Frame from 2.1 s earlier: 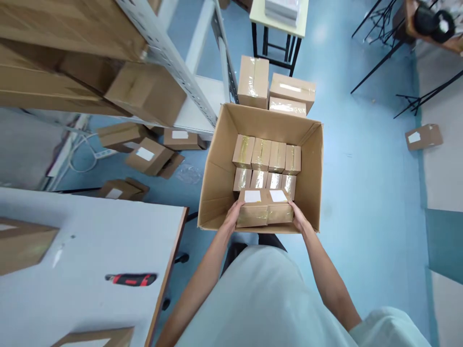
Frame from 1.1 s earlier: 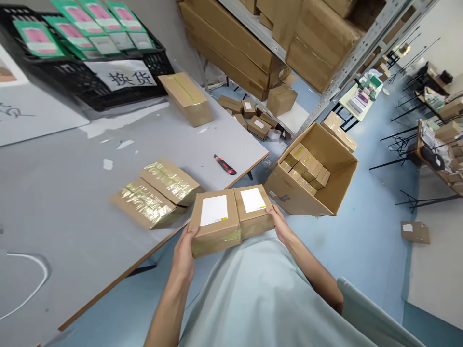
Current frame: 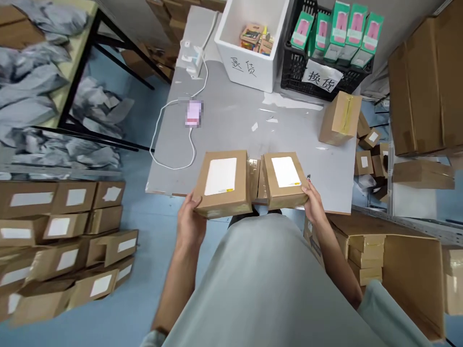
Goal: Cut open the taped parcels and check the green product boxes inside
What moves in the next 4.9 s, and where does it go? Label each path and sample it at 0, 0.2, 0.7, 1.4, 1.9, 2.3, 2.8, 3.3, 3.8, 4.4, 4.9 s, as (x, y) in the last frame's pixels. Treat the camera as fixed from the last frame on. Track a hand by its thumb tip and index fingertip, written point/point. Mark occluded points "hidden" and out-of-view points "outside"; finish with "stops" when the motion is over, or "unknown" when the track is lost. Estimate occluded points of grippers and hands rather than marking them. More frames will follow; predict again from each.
taped cardboard parcel: (224, 183) (206, 174) (221, 174) (229, 154) (229, 148) (232, 114) (235, 96) (234, 96) (234, 95) (236, 90) (238, 88)
taped cardboard parcel: (284, 179) (298, 171) (293, 180) (296, 167) (296, 161) (297, 139) (299, 112) (299, 112) (298, 111) (297, 110) (301, 109)
taped cardboard parcel: (252, 180) (252, 180) (247, 180) (253, 162) (252, 157) (255, 122) (256, 105) (256, 105) (256, 103) stops
taped cardboard parcel: (263, 183) (263, 183) (265, 178) (272, 162) (273, 155) (276, 119) (278, 102) stops
left hand: (201, 197)/(203, 184) (196, 190)/(184, 176) (233, 198)/(232, 183) (240, 179)/(244, 164) (241, 172)/(247, 157) (246, 141)/(249, 124) (247, 123)/(251, 107) (247, 124)/(251, 107) (247, 122)/(251, 106) (249, 119)/(252, 97) (250, 118)/(253, 95)
right hand: (302, 187)/(300, 178) (309, 185)/(313, 173) (280, 200)/(286, 187) (281, 186)/(286, 169) (282, 180)/(283, 161) unknown

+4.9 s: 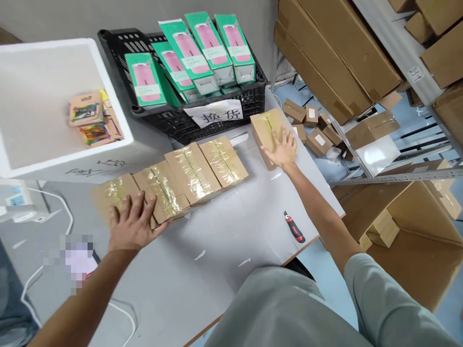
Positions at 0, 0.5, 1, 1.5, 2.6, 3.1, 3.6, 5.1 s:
taped cardboard parcel: (118, 199) (128, 210) stops
taped cardboard parcel: (273, 136) (272, 137) (274, 136) (272, 217) (231, 261) (234, 258) (239, 250) (218, 272)
left hand: (171, 217)/(150, 189) (242, 182)/(235, 160) (240, 180)/(235, 160) (246, 179)/(240, 157) (201, 261)/(210, 251) (207, 252)/(214, 244) (208, 277)/(200, 258) (205, 311)/(201, 297)
right hand: (261, 145)/(274, 129) (260, 148)/(271, 130) (262, 147)/(272, 130) (279, 246)/(272, 216) (251, 276)/(228, 262) (252, 273)/(231, 257) (260, 274)/(276, 234) (249, 282)/(250, 268)

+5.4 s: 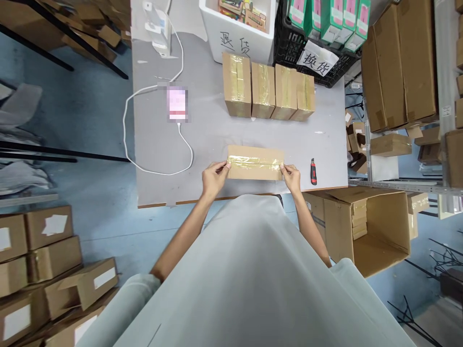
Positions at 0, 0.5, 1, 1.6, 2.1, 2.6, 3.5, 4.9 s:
left hand: (229, 165)/(229, 163) (232, 167)/(231, 167) (208, 150)/(208, 144) (189, 115)/(179, 102) (189, 111)/(179, 101) (201, 122)/(194, 114) unknown
right hand: (280, 165)/(277, 167) (279, 165)/(278, 167) (275, 169)/(275, 162) (252, 171)/(248, 162) (255, 169)/(252, 158) (270, 171)/(271, 163) (272, 174)/(276, 169) (280, 168)/(280, 178)

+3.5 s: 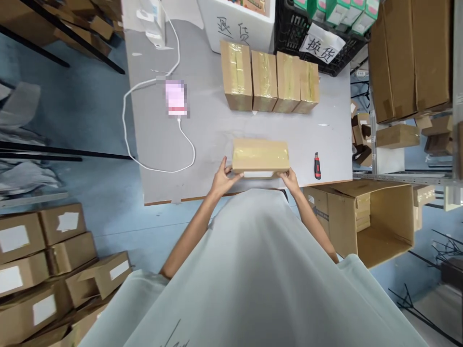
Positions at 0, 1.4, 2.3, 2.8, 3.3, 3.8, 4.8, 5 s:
taped cardboard parcel: (260, 157) (259, 163) (265, 174) (268, 171) (259, 161) (277, 157) (268, 164) (276, 163)
right hand: (276, 169)/(279, 164) (284, 163)/(284, 173) (291, 167)/(289, 170) (282, 168)/(284, 157) (277, 156)/(273, 147) (302, 158)/(301, 152) (282, 168)/(286, 157) (298, 166)/(299, 157)

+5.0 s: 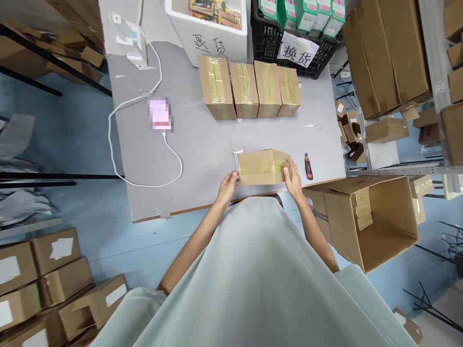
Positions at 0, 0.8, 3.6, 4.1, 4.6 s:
taped cardboard parcel: (263, 167) (247, 169) (260, 172) (261, 171) (266, 170)
red and black utility knife: (308, 166) (308, 166) (308, 166) (305, 161) (286, 151)
right hand: (284, 167)/(287, 158) (266, 169)/(262, 158) (303, 136)/(308, 134) (302, 159)/(304, 156) (281, 153)/(280, 155)

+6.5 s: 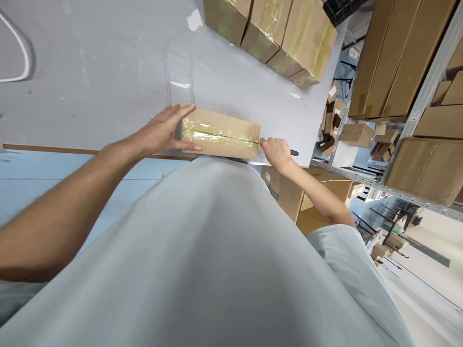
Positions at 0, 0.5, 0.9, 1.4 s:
taped cardboard parcel: (220, 134) (222, 140) (214, 143) (211, 134)
red and black utility knife: (280, 149) (276, 153) (287, 162) (263, 149)
left hand: (204, 149)/(190, 106) (215, 123)/(197, 114) (201, 122)/(182, 104) (168, 108)/(154, 97)
right hand: (267, 146)/(263, 146) (261, 150)/(259, 150) (273, 158)/(271, 161) (251, 138)/(251, 141)

